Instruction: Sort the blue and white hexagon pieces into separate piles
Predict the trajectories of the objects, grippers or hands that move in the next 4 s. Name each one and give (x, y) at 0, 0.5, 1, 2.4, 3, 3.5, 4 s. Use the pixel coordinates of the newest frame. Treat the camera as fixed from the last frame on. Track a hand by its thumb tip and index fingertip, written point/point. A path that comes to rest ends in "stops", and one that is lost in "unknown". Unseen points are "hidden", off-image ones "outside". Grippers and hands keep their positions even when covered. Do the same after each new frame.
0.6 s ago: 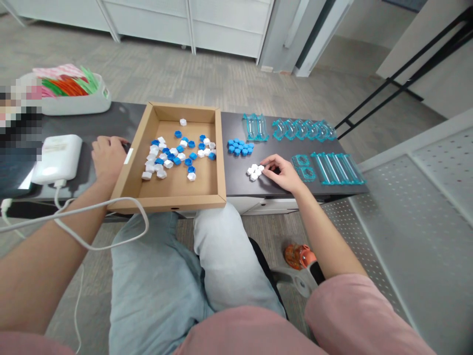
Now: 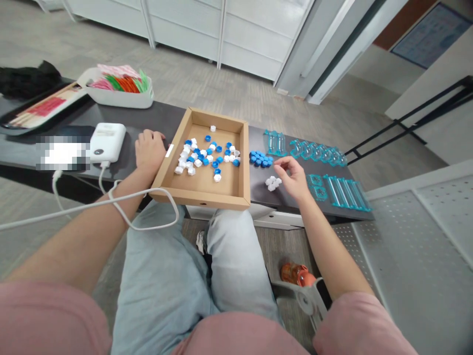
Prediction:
white hexagon piece: (217, 177) (218, 177) (281, 161) (280, 186) stops
blue hexagon piece: (217, 172) (217, 172) (217, 172) (217, 172) (210, 173) (281, 153) (274, 165)
right hand: (272, 166)/(273, 166) (219, 180)/(215, 179) (276, 164)/(283, 160) (281, 186)/(287, 187) (212, 175)/(205, 174) (276, 154)/(281, 153) (272, 167)/(277, 165)

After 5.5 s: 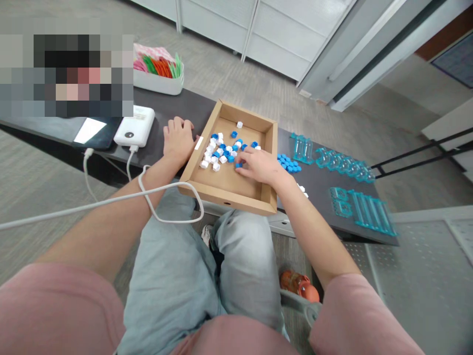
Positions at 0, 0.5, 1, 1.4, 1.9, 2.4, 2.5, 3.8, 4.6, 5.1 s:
blue hexagon piece: (239, 166) (240, 169) (312, 163) (299, 171) (299, 170) (300, 168) (300, 168) hidden hidden hidden
white hexagon piece: hidden hidden hidden hidden hidden hidden hidden hidden (218, 167) (248, 160)
left hand: (198, 138)/(192, 127) (195, 135)/(192, 128) (193, 132)/(188, 128) (187, 131)/(185, 128) (188, 130)/(187, 129) (191, 132)/(190, 130) (192, 132)/(190, 130) (196, 137)/(194, 128) stops
right hand: (239, 167)/(238, 166) (241, 172)/(237, 169) (306, 166)/(308, 162) (299, 175)/(301, 173) (299, 175)/(300, 170) (300, 176)/(301, 174) (301, 176)/(302, 174) (213, 178)/(204, 167) (223, 174)/(209, 166) (245, 165)/(241, 161)

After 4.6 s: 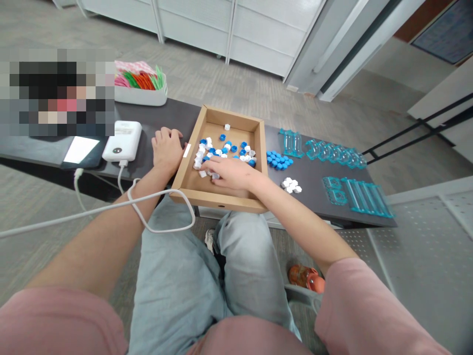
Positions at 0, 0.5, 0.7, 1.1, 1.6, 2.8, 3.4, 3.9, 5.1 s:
white hexagon piece: (209, 172) (236, 161) (272, 152) (301, 175) (294, 183) hidden hidden hidden hidden
white hexagon piece: (215, 177) (215, 177) (215, 177) (215, 177) (215, 177) (215, 177) (220, 183) (303, 161) (294, 187)
left hand: (184, 144)/(181, 136) (183, 143)/(179, 137) (183, 142)/(179, 137) (179, 140)/(176, 138) (174, 138)/(172, 137) (180, 140)/(177, 138) (183, 144)/(180, 137) (181, 141)/(179, 137) (178, 140)/(176, 139)
right hand: (215, 178)/(201, 172) (234, 166)/(230, 162) (265, 157)/(266, 151) (297, 174)/(299, 173) (297, 180)/(294, 180) (274, 181)/(273, 176) (219, 186)/(217, 184) (295, 164)/(305, 159) (296, 186)/(295, 180)

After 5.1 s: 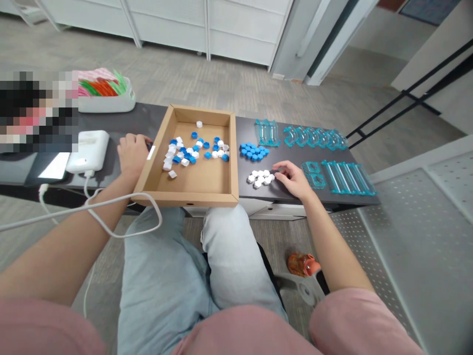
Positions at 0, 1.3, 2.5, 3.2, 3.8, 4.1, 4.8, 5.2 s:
white hexagon piece: (172, 175) (249, 152) (271, 182) hidden hidden hidden hidden hidden
white hexagon piece: (185, 163) (185, 163) (185, 163) (185, 163) (185, 163) (185, 163) (210, 154) (281, 179)
right hand: (273, 175)/(273, 170) (240, 159)/(251, 155) (254, 191)/(263, 166) (247, 185)/(246, 174) (253, 178)/(251, 168) (197, 171)/(194, 164) (211, 156)/(213, 155) (276, 181)/(284, 180)

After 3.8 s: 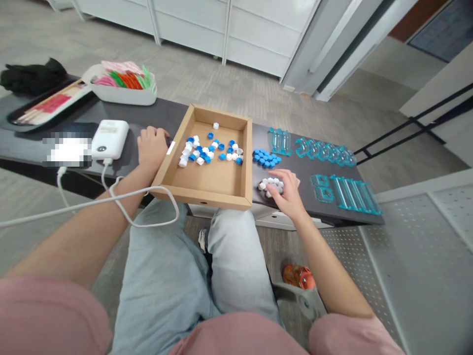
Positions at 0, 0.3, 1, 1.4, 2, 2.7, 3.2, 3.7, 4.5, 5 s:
white hexagon piece: (200, 161) (200, 161) (229, 157) (292, 189) (285, 191) hidden hidden hidden hidden hidden
right hand: (266, 184)/(264, 174) (214, 171)/(211, 164) (229, 158)/(231, 157) (288, 190)/(294, 190) (276, 200)/(285, 180) (263, 194)/(273, 175) (261, 196)/(262, 181) (264, 201)/(261, 193) (221, 175)/(217, 171) (193, 162)/(186, 159)

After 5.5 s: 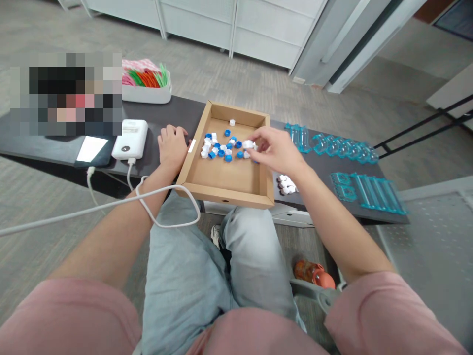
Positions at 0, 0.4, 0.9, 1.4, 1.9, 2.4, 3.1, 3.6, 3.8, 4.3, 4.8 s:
white hexagon piece: (248, 145) (304, 195) (295, 190) hidden hidden hidden hidden hidden hidden hidden hidden
blue hexagon piece: (228, 158) (228, 158) (228, 158) (228, 158) (227, 157) (270, 144) (295, 164) (294, 163) (294, 163) hidden hidden
blue hexagon piece: (239, 154) (239, 154) (239, 154) (239, 154) (239, 154) (239, 154) (239, 154) (239, 154) (239, 154) (239, 154) (261, 141)
right hand: (248, 151)/(246, 146) (301, 198)/(304, 195) (293, 195)/(294, 190) (286, 180)/(286, 176) (231, 161)/(224, 157) (266, 151)/(271, 144) (295, 168)/(298, 166) (296, 169)/(295, 169) (299, 167)/(299, 169) (250, 152)/(249, 148) (256, 143)/(259, 141)

